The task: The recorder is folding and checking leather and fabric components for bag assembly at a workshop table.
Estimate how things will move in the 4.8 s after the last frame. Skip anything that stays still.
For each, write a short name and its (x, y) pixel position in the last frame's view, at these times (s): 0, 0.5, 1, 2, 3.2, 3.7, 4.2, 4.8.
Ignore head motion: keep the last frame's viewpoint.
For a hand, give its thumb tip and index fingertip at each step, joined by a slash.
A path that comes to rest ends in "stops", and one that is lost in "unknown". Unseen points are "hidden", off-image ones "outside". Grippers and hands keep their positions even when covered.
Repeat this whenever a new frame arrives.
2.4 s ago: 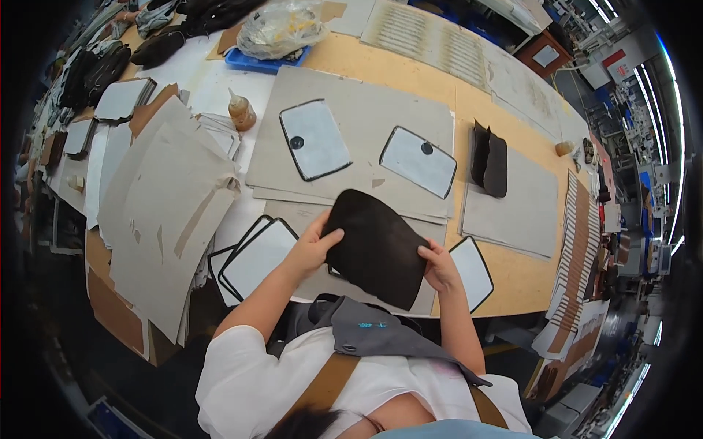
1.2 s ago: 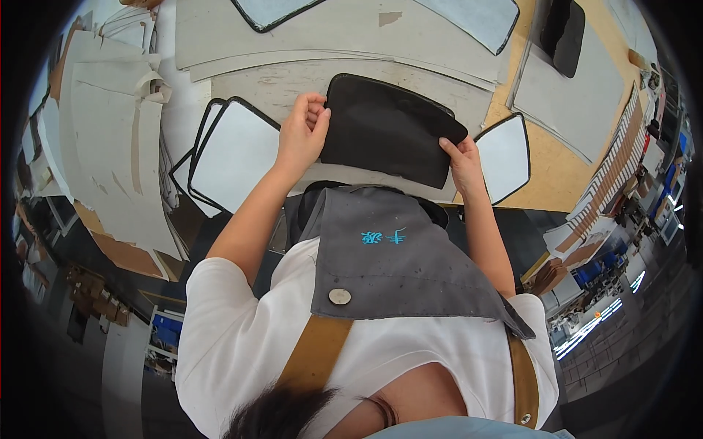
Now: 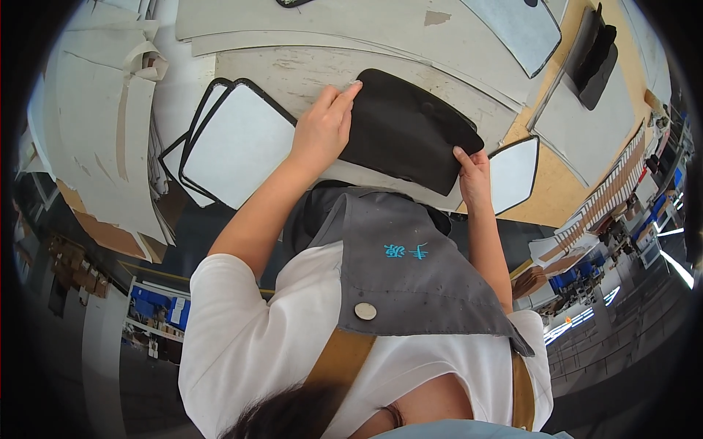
left hand: (350, 107)/(360, 88) (362, 115)/(377, 91) (362, 106)/(381, 80) (395, 124)/(417, 99) (420, 134)/(447, 119) (426, 139)/(451, 123) (429, 133)/(452, 127) (436, 139)/(455, 134)

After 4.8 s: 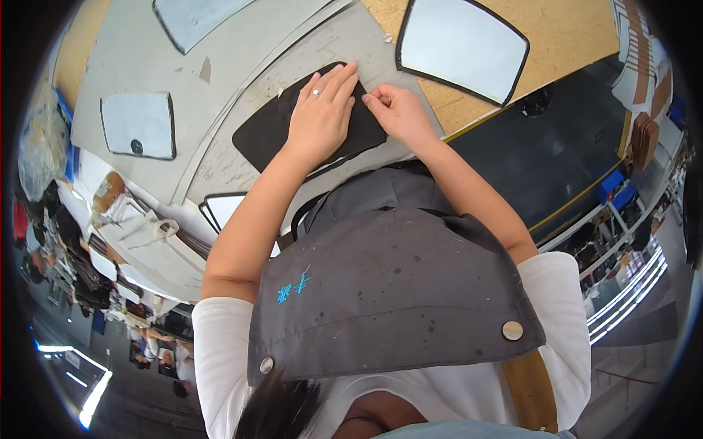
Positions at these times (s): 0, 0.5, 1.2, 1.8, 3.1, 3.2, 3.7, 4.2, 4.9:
black leather panel: (316, 123) (329, 112) (322, 117) (310, 120) hidden hidden hidden (320, 150) (354, 147)
white-lined panel with black edging: hidden (349, 154) (337, 159) (324, 164) (314, 94) (314, 92) (316, 92) (276, 107) (315, 113)
left hand: (346, 100)/(357, 78) (253, 172)/(246, 159) (334, 109)/(315, 81) (248, 143)/(224, 121) (287, 121)/(291, 101) (272, 121)/(270, 102) (337, 84)/(348, 59) (263, 168)/(268, 141) (305, 156)/(294, 144)
right hand: (365, 99)/(371, 106) (386, 82)/(393, 93) (390, 83)/(397, 92) (379, 93)/(386, 91) (354, 123)/(315, 115) (354, 121)/(315, 111) (348, 133)/(322, 117) (335, 124)/(316, 114) (340, 125)/(340, 113)

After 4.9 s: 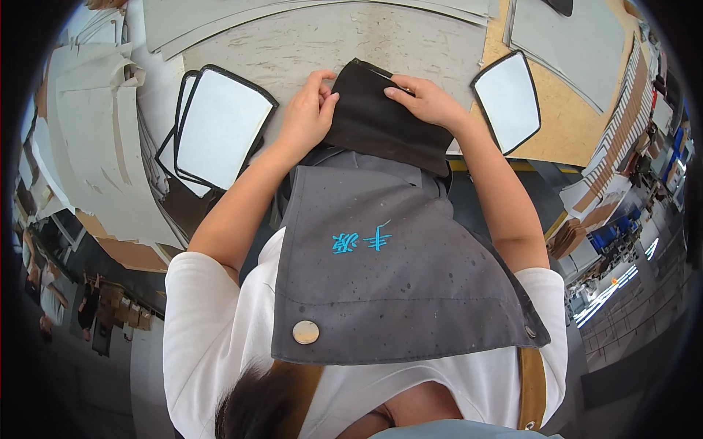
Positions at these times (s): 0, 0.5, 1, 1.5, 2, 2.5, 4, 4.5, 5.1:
black leather panel: (384, 119) (381, 121) (366, 101) (368, 90) (365, 96) (361, 95) (386, 120) stops
white-lined panel with black edging: (373, 69) (381, 77) (404, 79) (414, 88) (412, 92) (408, 89) (376, 72) stops
left hand: (336, 97)/(335, 80) (338, 96)/(334, 79) (361, 35)/(353, 24) (406, 20)/(404, 17) (406, 17)/(405, 16) (404, 21)/(406, 26) (334, 101)/(330, 80) (335, 100)/(334, 86) (333, 96)/(346, 77)
right hand: (387, 94)/(385, 85) (392, 107)/(384, 93) (442, 64)/(436, 46) (414, 14)/(412, 11) (413, 20)/(421, 17) (413, 18)/(414, 11) (387, 94)/(386, 88) (381, 93)/(382, 90) (379, 89)/(383, 88)

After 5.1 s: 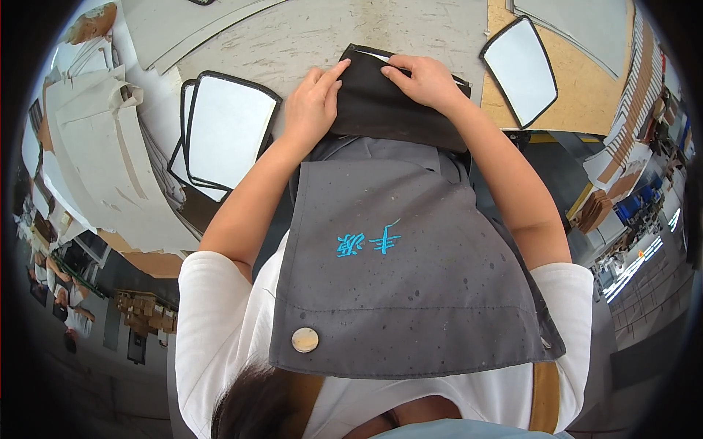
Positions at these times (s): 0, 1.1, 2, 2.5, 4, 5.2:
white-lined panel with black edging: (376, 55) (374, 54) (374, 54) (375, 53) (367, 53) (399, 60)
left hand: (338, 84)/(349, 64) (335, 83)/(347, 64) (319, 76)/(339, 61) (326, 82)/(348, 59) (347, 89)/(361, 67) (349, 84)/(377, 65)
right hand: (385, 71)/(389, 70) (382, 71)/(386, 70) (379, 71)/(384, 69) (380, 68)/(384, 69) (374, 64)/(380, 67) (420, 82)/(423, 78)

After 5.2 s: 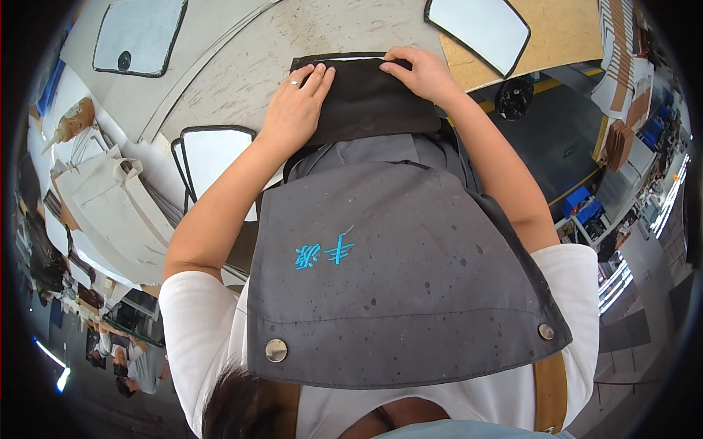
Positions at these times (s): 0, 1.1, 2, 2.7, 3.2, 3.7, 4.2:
black leather panel: (362, 102) (365, 103) (368, 97) (367, 92) (358, 88) (358, 92) (365, 93)
white-lined panel with black edging: (354, 56) (373, 61) (369, 56) (368, 54) (358, 53) (358, 58) (374, 54)
left hand: (315, 96)/(333, 69) (357, 100)/(365, 70) (369, 94)/(392, 68) (362, 94)/(378, 63) (373, 100)/(388, 69) (369, 99)/(380, 66) (364, 78)/(370, 57)
right hand: (382, 69)/(386, 63) (389, 84)/(400, 75) (410, 70)/(413, 69) (406, 67)/(408, 68) stops

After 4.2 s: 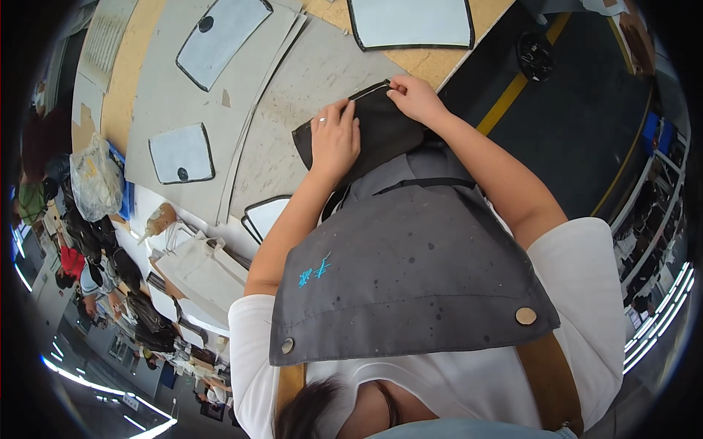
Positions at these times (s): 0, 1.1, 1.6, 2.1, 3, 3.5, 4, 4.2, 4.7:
black leather panel: (367, 132) (361, 134) (364, 132) (368, 138) (345, 132) (354, 119) (356, 117) (353, 118) (351, 120)
white-lined panel with black edging: (356, 97) (352, 100) (357, 94) (381, 80) (361, 80) (325, 87) stops
left hand: (356, 121)/(352, 102) (385, 125)/(388, 101) (373, 116)/(378, 99) (374, 73)/(372, 72) (353, 61)/(351, 61) (351, 124)/(344, 97) (358, 111)/(347, 85) (369, 108)/(357, 81) (376, 108)/(364, 82)
right hand: (389, 94)/(394, 94) (394, 90)/(401, 90) (399, 93)/(404, 89) (391, 92)/(398, 85) (375, 105)/(379, 99) (363, 72)/(367, 63) (363, 72)/(369, 64) (364, 72)/(368, 66) (378, 68)/(387, 66)

